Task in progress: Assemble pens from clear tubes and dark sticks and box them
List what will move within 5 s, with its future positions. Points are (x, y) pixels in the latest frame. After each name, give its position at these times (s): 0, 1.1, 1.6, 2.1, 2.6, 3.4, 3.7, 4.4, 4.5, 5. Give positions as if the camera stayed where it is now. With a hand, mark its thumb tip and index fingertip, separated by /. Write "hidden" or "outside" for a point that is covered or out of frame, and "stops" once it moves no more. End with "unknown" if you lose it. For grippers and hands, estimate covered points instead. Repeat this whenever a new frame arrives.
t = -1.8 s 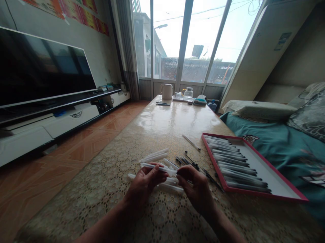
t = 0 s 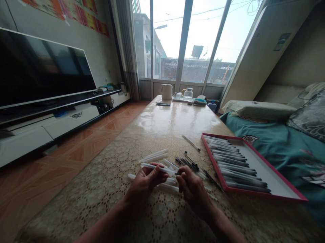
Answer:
clear pen tube: (159, 169) (159, 169) (160, 170) (177, 162) (180, 161) (175, 171) (175, 172) (171, 179) (171, 179) (178, 166)
left hand: (161, 168)/(163, 168) (161, 168)/(163, 168) (162, 170)/(165, 170) (161, 172)/(161, 167) (155, 170)/(162, 169) (159, 165)/(161, 168) (160, 168)/(159, 169) (164, 172)/(164, 175) (164, 173)/(164, 176) (161, 169)/(159, 157)
right hand: (179, 176)/(178, 180) (179, 177)/(177, 181) (179, 177)/(178, 184) (184, 173)/(182, 176) (186, 171)/(184, 173) (187, 178)/(183, 178) (186, 179)/(183, 179) (179, 183)/(180, 190) (178, 183)/(181, 192) (186, 173)/(184, 179)

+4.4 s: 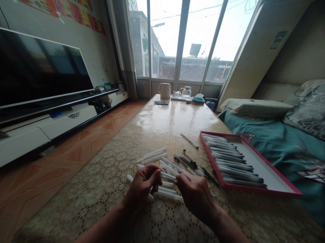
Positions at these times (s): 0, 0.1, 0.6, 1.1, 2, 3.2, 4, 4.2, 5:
clear pen tube: (169, 177) (169, 177) (176, 164) (224, 141) hidden hidden hidden hidden hidden
clear pen tube: hidden hidden hidden hidden hidden hidden (160, 168) (157, 167) (149, 161)
left hand: (162, 171)/(162, 173) (162, 172)/(162, 174) (159, 167)/(157, 155) (155, 166)/(155, 159) (162, 180)/(162, 181) (159, 180)/(162, 177) (165, 172)/(167, 166) (159, 166)/(161, 167) (149, 159)/(149, 160)
right hand: (177, 181)/(178, 187) (177, 181)/(179, 189) (184, 171)/(183, 177) (230, 148)/(226, 146) (213, 202)/(214, 200) (204, 150)/(205, 144) (177, 176)/(176, 179) (179, 170)/(178, 174) (185, 159)/(184, 162)

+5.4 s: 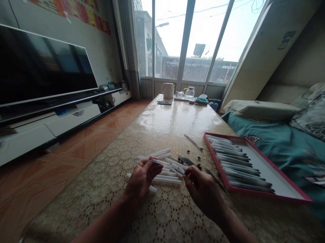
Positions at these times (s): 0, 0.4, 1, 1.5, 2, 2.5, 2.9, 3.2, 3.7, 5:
clear pen tube: (153, 161) (156, 162) (158, 163) (154, 158) (155, 160) (157, 163) (160, 164) stops
small black pen tip: (199, 159) (199, 159) (199, 159) (199, 159) (191, 162) (182, 166) (179, 168) (179, 168) hidden hidden
left hand: (154, 159)/(154, 160) (160, 160)/(160, 162) (161, 162)/(162, 163) (152, 160)/(153, 157) (155, 161)/(154, 159) (159, 163)/(158, 160) (162, 164)/(161, 162) (162, 164)/(161, 162) stops
right hand: (185, 176)/(186, 179) (186, 177)/(189, 184) (187, 173)/(186, 169) (208, 155)/(206, 157) (201, 156)/(196, 157) (182, 167)/(181, 166) (179, 171)/(180, 169) (180, 171)/(179, 168) (181, 168)/(181, 178) (182, 170)/(181, 178)

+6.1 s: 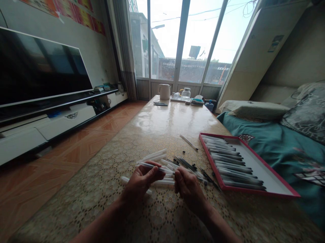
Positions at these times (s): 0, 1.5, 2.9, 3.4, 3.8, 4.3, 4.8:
clear pen tube: (157, 168) (174, 159) (168, 169) (168, 171) (165, 175) (174, 161) (225, 147)
left hand: (159, 168)/(159, 167) (157, 175)/(164, 172) (154, 160)/(150, 161) (159, 165)/(157, 166) (159, 169)/(158, 169) (156, 165)/(155, 155) (154, 165)/(154, 158)
right hand: (176, 172)/(177, 185) (181, 169)/(178, 172) (179, 178)/(176, 177) (175, 177)/(176, 182) (173, 180)/(174, 190) (180, 169)/(177, 175) (232, 152)/(229, 151)

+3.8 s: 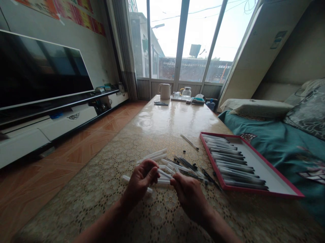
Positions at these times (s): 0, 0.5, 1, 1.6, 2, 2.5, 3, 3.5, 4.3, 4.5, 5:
clear pen tube: (165, 174) (174, 161) (226, 146) hidden hidden hidden hidden hidden hidden hidden hidden
clear pen tube: hidden hidden hidden hidden hidden hidden (155, 171) (146, 161) (150, 163) (158, 168) (154, 163)
thin dark ink refill: hidden hidden hidden hidden hidden hidden (188, 163) (172, 174) (169, 175) (173, 175) hidden
left hand: (159, 168)/(157, 169) (156, 165)/(155, 155) (154, 164)/(154, 158) (153, 167)/(154, 164) (153, 184)/(157, 182) (155, 176)/(159, 175) (154, 163)/(149, 161) (145, 159)/(140, 152) (150, 161)/(146, 154) (158, 167)/(157, 165) (150, 164)/(150, 161)
right hand: (173, 180)/(174, 189) (180, 168)/(177, 174) (233, 151)/(229, 150) (224, 150)/(221, 147) (197, 172)/(194, 172) (200, 174)/(197, 176) (193, 172)/(192, 174) (182, 182)/(181, 184) (178, 181)/(176, 181) (178, 180)/(175, 176) (198, 167)/(196, 167)

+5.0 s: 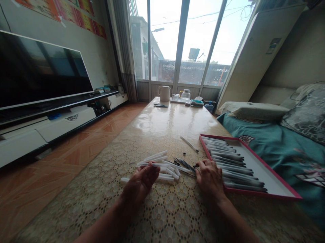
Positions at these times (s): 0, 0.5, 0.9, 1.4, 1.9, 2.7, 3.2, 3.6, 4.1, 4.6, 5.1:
clear pen tube: (155, 165) (155, 167) (158, 168) (160, 169) (160, 168) (161, 169) (161, 169) (162, 170) (161, 169) (162, 171) (179, 161)
small black pen tip: hidden (188, 168) (179, 174) (178, 172) (178, 172) hidden hidden hidden hidden hidden hidden
left hand: (152, 166)/(151, 163) (155, 166)/(153, 164) (159, 167)/(156, 166) (161, 169)/(159, 167) (161, 169)/(160, 167) (161, 169)/(160, 168) (161, 169)/(160, 168) (161, 170)/(161, 168) (161, 170)/(161, 168) (163, 171)/(162, 170) (168, 181)/(169, 171)
right hand: (198, 169)/(197, 169) (189, 169)/(188, 169) (180, 175)/(179, 173) (179, 174)/(179, 177) (179, 175)/(179, 176) (180, 174)/(179, 179) (179, 175)/(180, 183) (180, 174)/(180, 185) (179, 176)/(179, 183) (180, 173)/(183, 189) (186, 171)/(185, 177)

